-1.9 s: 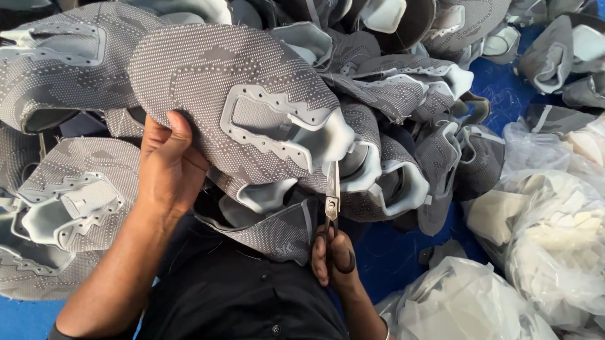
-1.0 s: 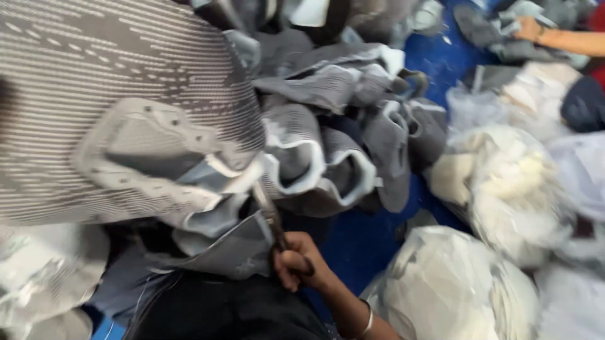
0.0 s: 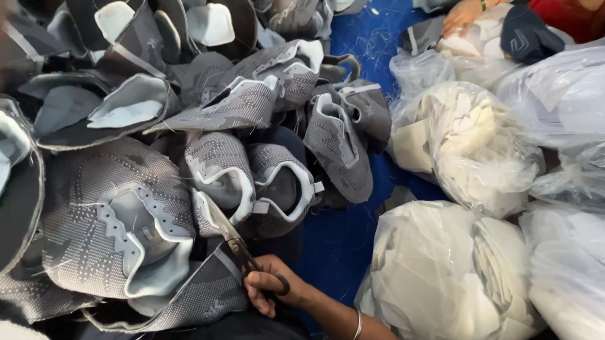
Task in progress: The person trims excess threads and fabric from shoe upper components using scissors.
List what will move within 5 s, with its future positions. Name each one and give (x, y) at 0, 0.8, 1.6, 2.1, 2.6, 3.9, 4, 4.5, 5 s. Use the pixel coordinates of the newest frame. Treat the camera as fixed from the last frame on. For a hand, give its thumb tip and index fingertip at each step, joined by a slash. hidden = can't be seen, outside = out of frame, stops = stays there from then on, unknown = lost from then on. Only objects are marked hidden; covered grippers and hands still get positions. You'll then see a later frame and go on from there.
metal scissors: (238, 247) (252, 241) (260, 236) (267, 235) (265, 237) (273, 221) (271, 220) (259, 230) (148, 282)
grey knit shoe upper: (225, 109) (224, 94) (174, 136) (128, 173) (112, 181) outside outside (20, 135) outside
grey shoe upper with dark lining: hidden hidden hidden (170, 338) outside outside outside outside outside
right hand: (251, 274)/(256, 292) (257, 277)/(263, 284) (261, 270)/(265, 277) (263, 258)/(269, 269) (260, 260)/(266, 268) (264, 249)/(269, 260) (261, 250)/(266, 262) (252, 273)/(258, 282) (204, 284)/outside

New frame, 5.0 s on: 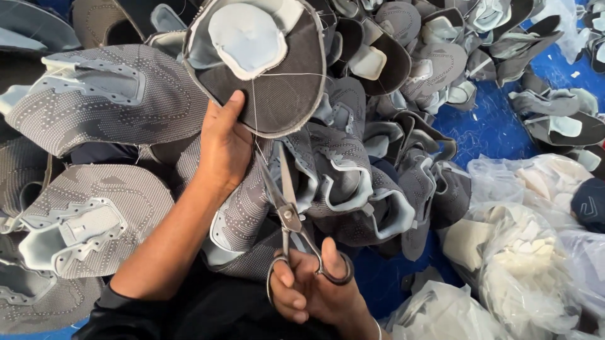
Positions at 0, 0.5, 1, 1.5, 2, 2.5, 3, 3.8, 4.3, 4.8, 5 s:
metal scissors: (289, 217) (311, 200) (325, 205) (304, 174) (332, 191) (334, 240) (353, 256) (315, 219) (316, 222) (305, 210) (305, 208)
grey knit shoe upper: (257, 61) (257, 50) (205, 37) (203, 68) (216, 47) (347, 169) (345, 154) (294, 145) (293, 146) (295, 144) (295, 141)
left hand: (236, 96)/(241, 77) (231, 86)/(231, 57) (158, 45)/(184, 31) (130, 83)/(147, 81) (208, 84)/(200, 55) (309, 227)/(322, 194) (295, 206)/(281, 158) (285, 178)/(284, 143) (278, 160)/(273, 155) (276, 157)/(276, 153) (278, 157)/(279, 155)
right hand: (336, 241)/(288, 279) (334, 231)/(308, 257) (351, 239)/(303, 256) (307, 142)/(284, 172) (350, 223)/(309, 239) (336, 212)/(323, 206) (332, 233)/(331, 198) (340, 249)/(311, 261) (353, 242)/(326, 271) (338, 231)/(318, 259) (338, 233)/(316, 258)

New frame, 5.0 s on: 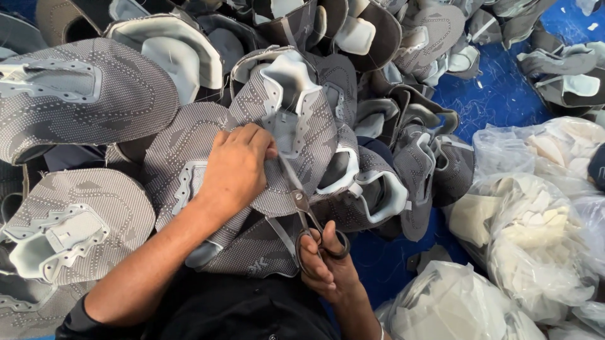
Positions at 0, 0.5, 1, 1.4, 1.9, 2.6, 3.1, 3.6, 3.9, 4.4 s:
metal scissors: (301, 200) (315, 214) (314, 203) (316, 202) (317, 209) (323, 216) (294, 217) (288, 210) (288, 211) (278, 209)
grey knit shoe upper: (284, 132) (283, 132) (283, 129) (285, 128) (280, 118) (265, 145) stops
left hand: (267, 150)/(267, 148) (291, 167)/(286, 154) (287, 152)/(280, 149) (255, 146)/(231, 133) (266, 145)/(257, 117) (281, 227)/(278, 190) (248, 161)/(253, 149) (238, 156)/(243, 151) (227, 155)/(237, 134) (224, 160)/(237, 151)
right hand: (336, 223)/(315, 251) (356, 238)/(319, 263) (356, 223)/(328, 252) (349, 230)/(318, 250) (345, 242)/(314, 259) (349, 256)/(317, 267) (344, 236)/(308, 271) (331, 231)/(305, 264) (338, 227)/(305, 265) (332, 217)/(301, 262)

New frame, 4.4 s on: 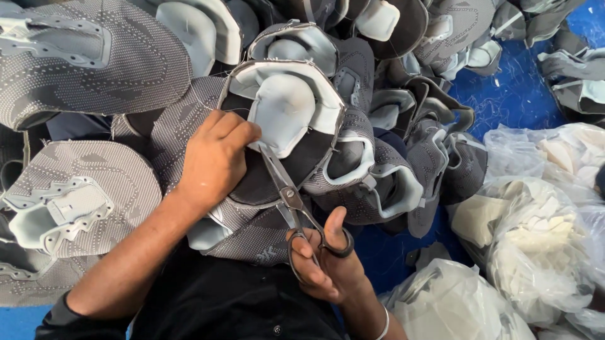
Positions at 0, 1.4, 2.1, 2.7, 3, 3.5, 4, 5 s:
metal scissors: (291, 197) (287, 197) (313, 204) (322, 186) (311, 181) (309, 175) (317, 173) (309, 175)
grey knit shoe upper: (281, 130) (287, 135) (286, 142) (282, 141) stops
left hand: (240, 142)/(254, 134) (278, 105)/(273, 70) (285, 121)/(301, 106) (283, 112)/(281, 111) (287, 115)/(283, 114) (283, 110)/(279, 110) (279, 113)/(281, 105) (253, 111)/(257, 104)
right hand: (345, 210)/(310, 253) (328, 220)/(299, 255) (363, 237)/(303, 261) (365, 223)/(320, 244) (354, 211)/(314, 237) (345, 211)/(313, 230) (356, 206)/(316, 226) (349, 209)/(307, 227)

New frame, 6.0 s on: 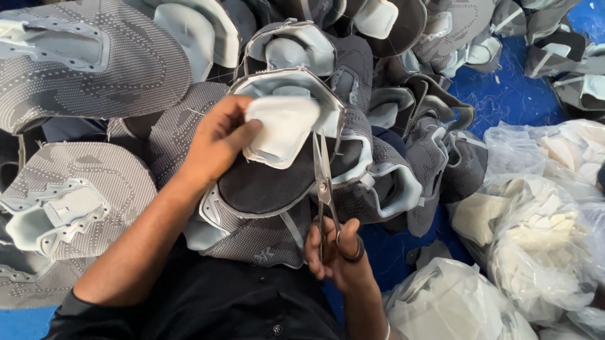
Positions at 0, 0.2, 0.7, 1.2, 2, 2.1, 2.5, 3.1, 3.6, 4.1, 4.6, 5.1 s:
metal scissors: (324, 191) (322, 194) (327, 191) (326, 185) (337, 192) (338, 192) (327, 196) (307, 206) (309, 204) (322, 202) (329, 235) (332, 209)
grey knit shoe upper: (279, 142) (278, 141) (278, 141) (279, 142) (263, 84) (266, 122) (260, 131) (268, 125) (270, 154) (283, 148) (302, 112) (235, 131)
left hand: (259, 125)/(262, 111) (253, 124)/(256, 111) (252, 125)/(257, 112) (258, 134)/(251, 106) (199, 129)/(197, 105) (221, 157)/(206, 127) (229, 182)/(182, 133) (249, 96)/(221, 65) (253, 136)/(258, 122) (260, 136)/(283, 110) (283, 72)/(298, 48) (277, 194)/(268, 172)
right hand: (361, 222)/(315, 240) (364, 228)/(311, 245) (334, 229)/(315, 238) (327, 224)/(314, 234) (327, 224)/(316, 231) (328, 223)/(317, 231) (315, 226)/(314, 235) (303, 242)/(306, 248) (308, 239)/(308, 247) (312, 238)/(310, 245) (316, 238)/(314, 246) (316, 238)/(315, 248)

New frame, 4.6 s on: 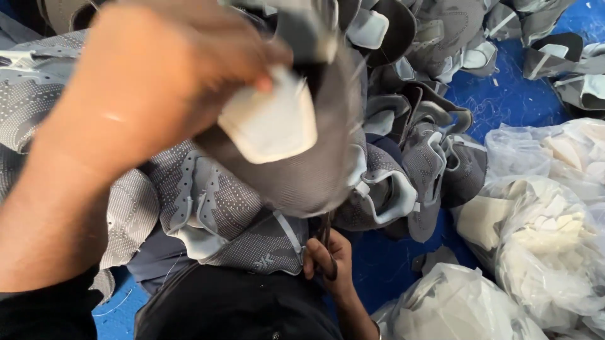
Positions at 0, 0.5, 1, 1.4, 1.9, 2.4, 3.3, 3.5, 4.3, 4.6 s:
metal scissors: (326, 236) (327, 210) (274, 219) (272, 226) (279, 223) (276, 215) (302, 191) (303, 190) (310, 186) (303, 191)
grey knit shoe upper: (279, 113) (224, 136) stops
left hand: (259, 76)/(270, 53) (267, 196)/(258, 174) (247, 180)/(223, 138) (221, 167)/(215, 166) (226, 156)/(218, 151) (225, 160)/(223, 156) (265, 198)/(243, 166) (264, 199)/(245, 170) (260, 192)/(239, 165) (259, 191)/(239, 163)
right hand: (312, 239)/(312, 248) (312, 239)/(312, 250) (304, 255)/(284, 279) (319, 246)/(291, 281) (324, 250)/(295, 277) (330, 231)/(295, 272) (294, 237)/(324, 217) (299, 231)/(329, 213) (306, 220)/(308, 228) (304, 228)/(303, 233)

